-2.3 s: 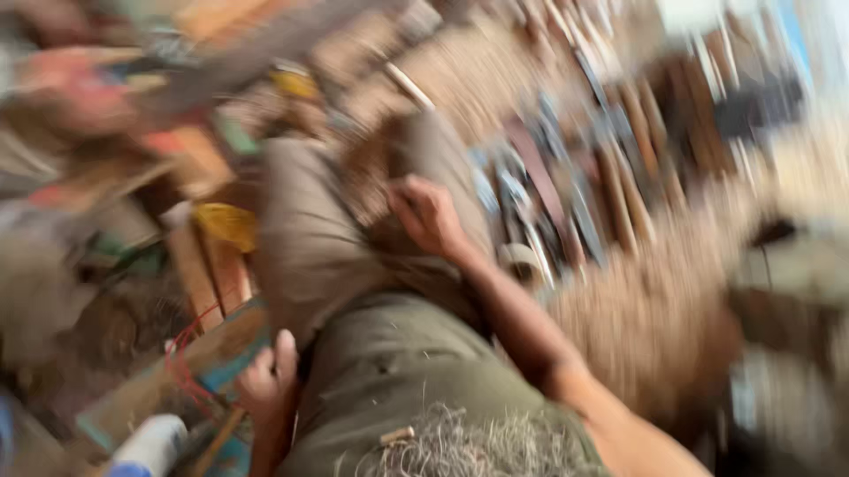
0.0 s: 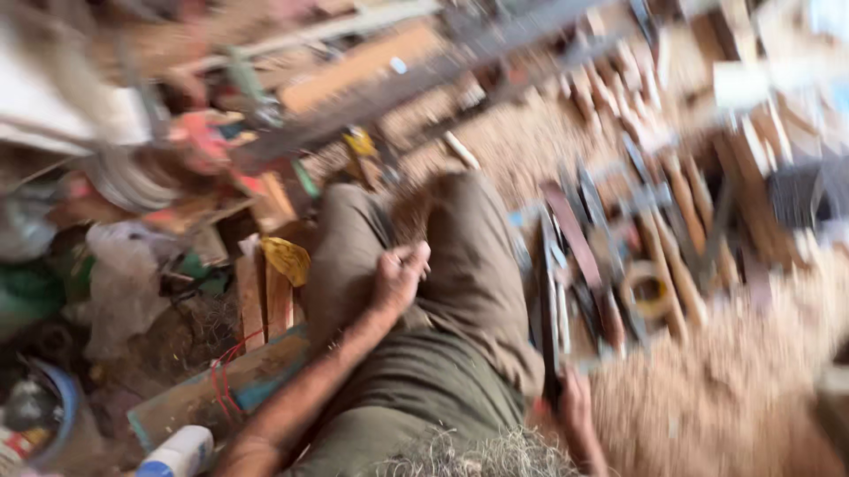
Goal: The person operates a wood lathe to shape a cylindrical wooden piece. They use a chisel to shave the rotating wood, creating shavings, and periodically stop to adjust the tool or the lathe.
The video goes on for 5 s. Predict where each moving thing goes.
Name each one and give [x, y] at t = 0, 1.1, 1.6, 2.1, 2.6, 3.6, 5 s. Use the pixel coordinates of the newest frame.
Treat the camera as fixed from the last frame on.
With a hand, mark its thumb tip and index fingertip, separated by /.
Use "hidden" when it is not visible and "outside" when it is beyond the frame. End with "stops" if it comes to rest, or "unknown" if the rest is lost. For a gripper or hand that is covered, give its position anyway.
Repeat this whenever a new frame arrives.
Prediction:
long flat steel chisel: [549, 318] [466, 153] [485, 143] [472, 150] [457, 151] [484, 137] [482, 141]
left hand: [428, 244]/[428, 268] [419, 111]/[450, 86] [419, 105]/[449, 88] [413, 100]/[448, 84] [412, 100]/[446, 81] stops
right hand: [553, 363]/[544, 368] [473, 218]/[489, 182] [516, 206]/[521, 171] [490, 217]/[500, 181] [460, 223]/[478, 188] [521, 198]/[523, 163] [516, 200]/[517, 165]

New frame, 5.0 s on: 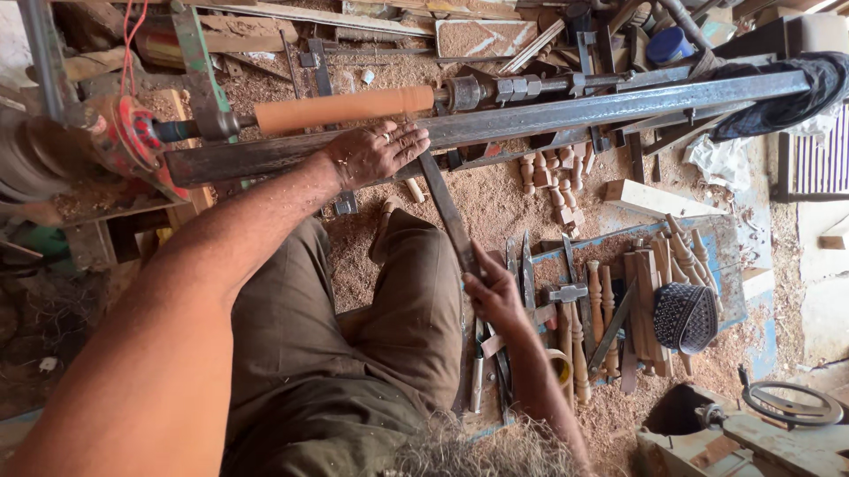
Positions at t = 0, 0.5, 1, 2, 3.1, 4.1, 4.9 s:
long flat steel chisel: [448, 212] [427, 211] [413, 215] [451, 204] [415, 214] [411, 216] [421, 214]
left hand: [392, 146]/[426, 139] [391, 143]/[430, 138] [401, 134]/[422, 120] [387, 143]/[426, 140] [383, 143]/[416, 142] [333, 188]/[394, 153] [341, 176]/[392, 149]
right hand: [467, 278]/[474, 242] [426, 289]/[445, 254] [391, 283]/[419, 252] [477, 269]/[483, 234] [417, 288]/[434, 252] [425, 293]/[437, 256] [443, 284]/[450, 246]

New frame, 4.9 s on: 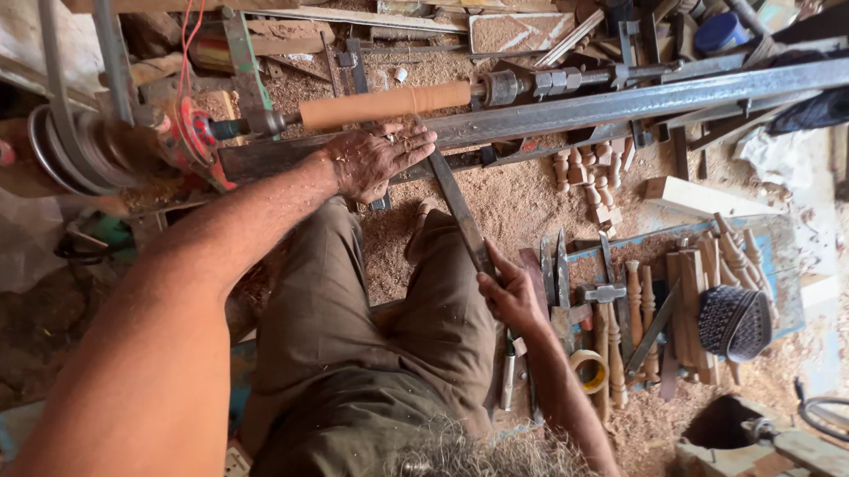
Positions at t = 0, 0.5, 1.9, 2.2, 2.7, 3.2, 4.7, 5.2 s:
long flat steel chisel: [458, 208] [468, 198] [434, 213] [441, 214] [429, 215] [425, 214] [456, 207] [417, 214]
left hand: [379, 171]/[430, 144] [388, 184]/[429, 141] [383, 194]/[430, 149] [389, 187]/[438, 150] [389, 182]/[432, 147] [385, 183]/[432, 146] [395, 162]/[429, 140] [383, 184]/[424, 143]
right hand: [479, 278]/[486, 241] [502, 272]/[503, 237] [441, 294]/[457, 259] [455, 291]/[467, 255] [435, 297]/[452, 261] [421, 294]/[441, 259] [483, 275]/[486, 241] [408, 292]/[431, 257]

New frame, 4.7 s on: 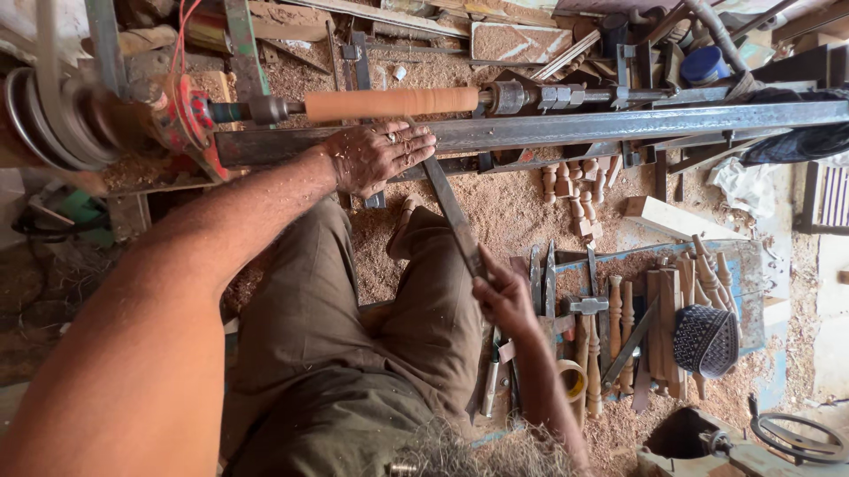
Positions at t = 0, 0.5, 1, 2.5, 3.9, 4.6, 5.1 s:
long flat steel chisel: [452, 212] [413, 217] [444, 210] [431, 222] [439, 216] [442, 210] [404, 221]
left hand: [395, 162]/[431, 143] [380, 184]/[427, 145] [381, 161]/[417, 151] [375, 156]/[413, 151] [370, 155]/[411, 150] [368, 149]/[407, 149] [367, 156]/[406, 153]
right hand: [474, 282]/[479, 248] [399, 294]/[423, 261] [462, 288]/[470, 251] [448, 304]/[459, 266] [460, 286]/[465, 253] [470, 278]/[471, 245] [398, 300]/[418, 264]

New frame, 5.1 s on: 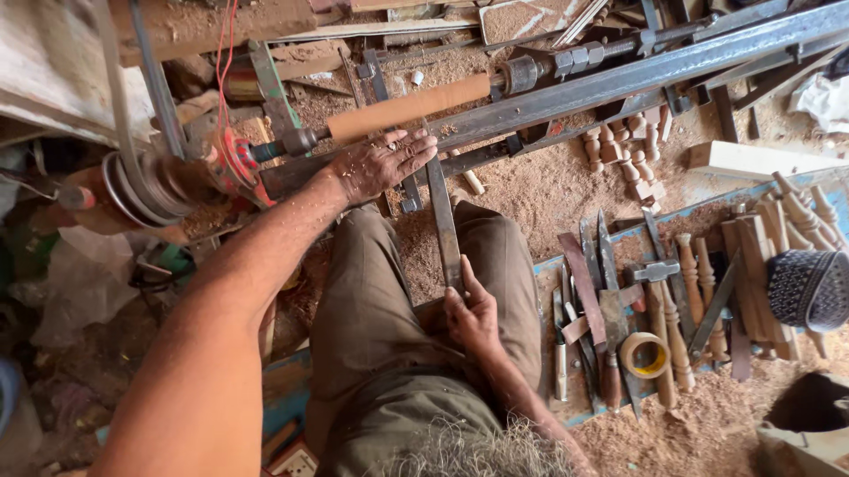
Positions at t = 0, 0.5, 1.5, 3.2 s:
long flat steel chisel: [443, 215] [482, 202] [560, 347] hidden
left hand: [397, 161]/[433, 149] [399, 159]/[432, 148] [545, 137]/[552, 76] [580, 123]/[599, 59]
right hand: [452, 293]/[465, 255] [518, 262]/[513, 227] [556, 398]/[571, 394] outside/[831, 12]

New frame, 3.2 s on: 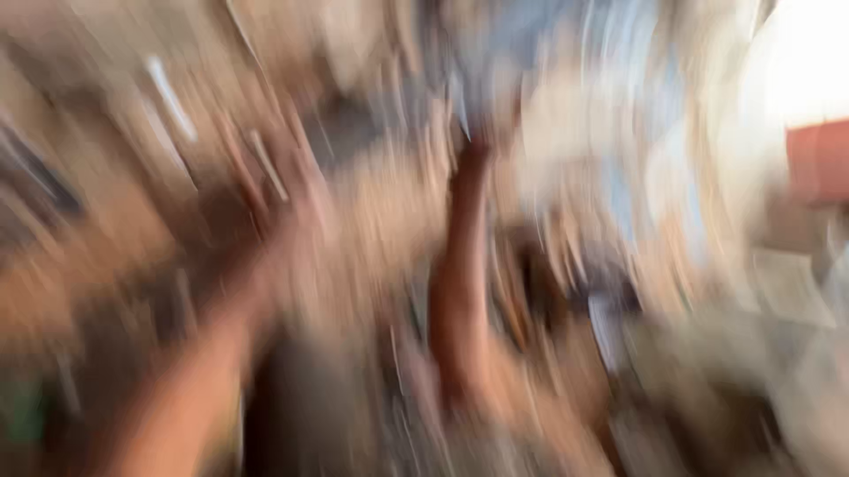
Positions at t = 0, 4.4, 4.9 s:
left hand: [338, 193]/[321, 125] [341, 95]/[286, 67] [317, 102]/[269, 72]

